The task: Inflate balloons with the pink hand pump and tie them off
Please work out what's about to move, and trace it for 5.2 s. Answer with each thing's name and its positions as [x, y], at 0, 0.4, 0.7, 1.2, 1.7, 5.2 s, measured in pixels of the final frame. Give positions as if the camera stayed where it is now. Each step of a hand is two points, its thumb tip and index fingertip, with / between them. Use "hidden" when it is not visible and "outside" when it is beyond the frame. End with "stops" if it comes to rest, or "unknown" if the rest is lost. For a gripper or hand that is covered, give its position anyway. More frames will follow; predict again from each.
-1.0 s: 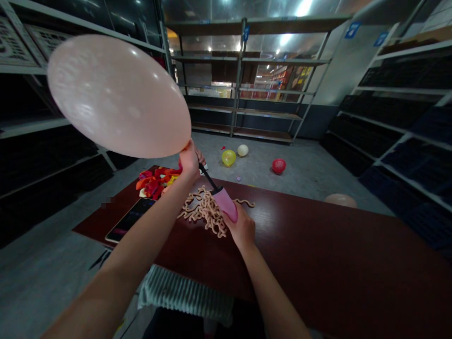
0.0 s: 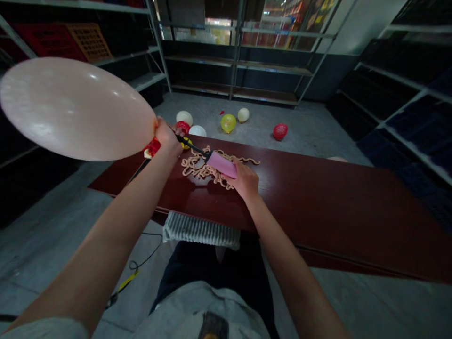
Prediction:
inflated pink birthday balloon: [78, 109] [88, 97] [118, 115] [139, 96] [73, 81] [150, 124]
pink hand pump: [221, 165] [225, 164] [237, 162] [239, 160] [228, 165] [233, 180]
left hand: [159, 118]/[167, 128] [138, 106]/[149, 118] [170, 113]/[181, 124] [206, 123]/[213, 134] [162, 115]/[171, 127] [205, 147]/[204, 155]
right hand: [223, 174]/[232, 159] [233, 173]/[236, 159] [241, 170]/[245, 161] [238, 170]/[244, 162] [232, 174]/[237, 165] [215, 175]/[218, 163]

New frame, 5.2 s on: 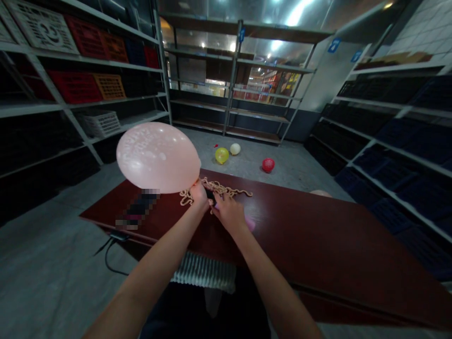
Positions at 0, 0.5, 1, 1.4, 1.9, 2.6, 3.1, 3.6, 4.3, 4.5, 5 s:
inflated pink birthday balloon: [158, 158] [206, 148] [247, 140] [248, 147] [237, 156] [240, 156] [260, 157] [252, 155] [242, 155] [240, 153] [246, 149]
pink hand pump: [230, 212] [232, 225] [232, 219] stops
beige piece of string: hidden hidden hidden hidden hidden hidden [230, 190] [227, 172] [232, 178] [233, 179] [234, 182]
right hand: [212, 206]/[215, 194] [210, 224]/[212, 212] [230, 188]/[219, 175] [236, 187]/[231, 183] [235, 190]/[232, 191] [237, 185]/[234, 186] [247, 178]/[244, 177] [240, 179]/[237, 178] [235, 181]/[233, 179] [235, 180]/[232, 180] [235, 187]/[229, 187]

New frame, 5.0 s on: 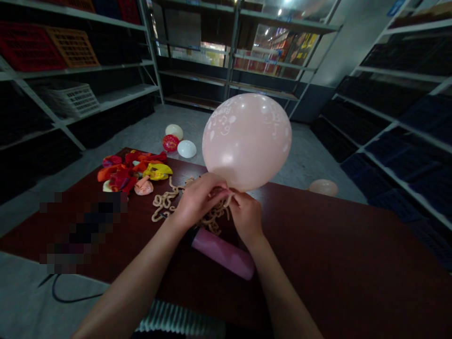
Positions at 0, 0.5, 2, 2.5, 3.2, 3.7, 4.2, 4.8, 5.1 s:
inflated pink birthday balloon: [246, 141] [236, 147] [239, 146] [248, 156] [252, 150] [242, 153] [212, 154] [234, 145] [226, 150]
beige piece of string: [227, 191] [237, 187] [231, 188] [227, 189] [231, 192] [234, 195] [246, 201] [247, 192] [234, 189]
left hand: [229, 193]/[228, 188] [234, 198]/[233, 186] [232, 186]/[229, 186] [228, 179]/[227, 180] [234, 185]/[233, 183] [229, 181]/[228, 181] [241, 208]/[246, 209] [234, 197]/[235, 197] [230, 186]/[228, 186]
right hand: [228, 196]/[221, 194] [232, 188]/[228, 187] [244, 186]/[240, 196] [224, 195]/[220, 197] [222, 197]/[224, 192] [238, 189]/[235, 197] [244, 186]/[245, 193] [263, 179]/[260, 192] [237, 190]/[235, 196]

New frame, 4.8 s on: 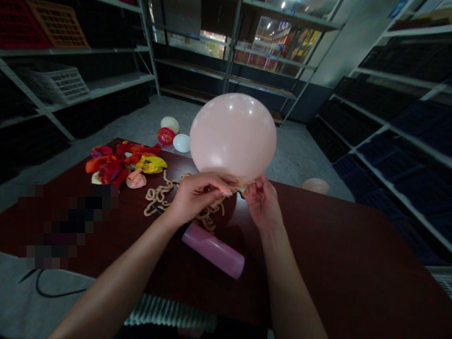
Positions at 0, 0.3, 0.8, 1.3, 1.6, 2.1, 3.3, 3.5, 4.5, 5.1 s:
inflated pink birthday balloon: [233, 137] [224, 143] [234, 133] [240, 144] [272, 109] [247, 122] [240, 144] [247, 143] [231, 141] [238, 144]
beige piece of string: [244, 187] [231, 184] [228, 186] [228, 183] [235, 200] [226, 177] [218, 165] [219, 161] [222, 184] [222, 181]
left hand: [230, 191]/[231, 192] [227, 181]/[225, 180] [226, 174]/[225, 175] [208, 164]/[206, 167] [210, 168]/[208, 172] [224, 182]/[228, 177] [212, 152]/[211, 160] [214, 149]/[213, 157] [227, 174]/[225, 173] [225, 173]/[227, 171]
right hand: [261, 175]/[257, 188] [234, 185]/[232, 191] [217, 191]/[221, 189] [239, 182]/[242, 194] [235, 185]/[238, 196] [239, 180]/[236, 190] [227, 174]/[223, 173] [226, 172]/[222, 167] [218, 177]/[216, 176] [221, 174]/[218, 174]

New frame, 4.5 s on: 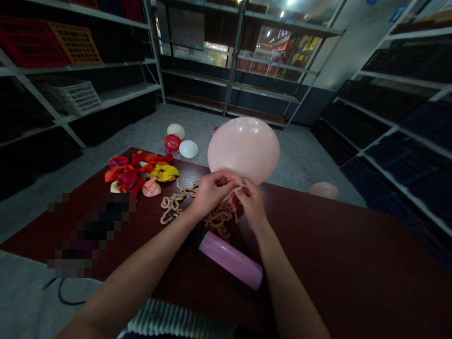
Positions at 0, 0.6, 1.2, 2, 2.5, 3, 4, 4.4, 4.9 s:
inflated pink birthday balloon: [244, 151] [252, 153] [248, 154] [250, 153] [243, 149] [243, 150] [246, 151] [249, 156] [256, 157]
beige piece of string: [236, 192] [236, 190] [231, 185] [241, 185] [240, 182] [240, 184] [240, 186] [234, 181] [224, 178]
left hand: [241, 183]/[238, 181] [239, 182]/[241, 179] [231, 175]/[221, 173] [239, 185]/[245, 179] [238, 184]/[240, 177] [238, 183]/[238, 184] [243, 186]/[246, 181] [234, 175]/[232, 179] [218, 159]/[217, 169]
right hand: [232, 186]/[229, 184] [235, 183]/[231, 182] [226, 188]/[224, 191] [244, 183]/[239, 183] [245, 186]/[239, 183] [245, 186]/[240, 183] [244, 182]/[241, 183] [237, 182]/[232, 186] [232, 186]/[229, 192]

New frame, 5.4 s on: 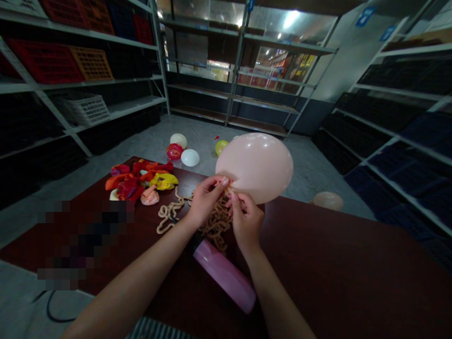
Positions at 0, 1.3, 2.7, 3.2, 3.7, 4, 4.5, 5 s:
inflated pink birthday balloon: [254, 168] [235, 153] [270, 171] stops
pink hand pump: [224, 276] [224, 276] [224, 276] [222, 277] [232, 250] [230, 243] [251, 232] [248, 235]
uninflated peach balloon: [150, 196] [150, 196] [150, 196] [150, 196] [152, 199] [154, 198] [213, 203] [229, 214]
left hand: [228, 179]/[230, 182] [229, 181]/[230, 184] [143, 204]/[152, 197] [124, 229]/[135, 223] [152, 193]/[149, 191] [153, 192]/[151, 194] [215, 197]/[218, 189] [226, 208]/[230, 201]
right hand: [233, 195]/[228, 198] [241, 194]/[235, 190] unknown

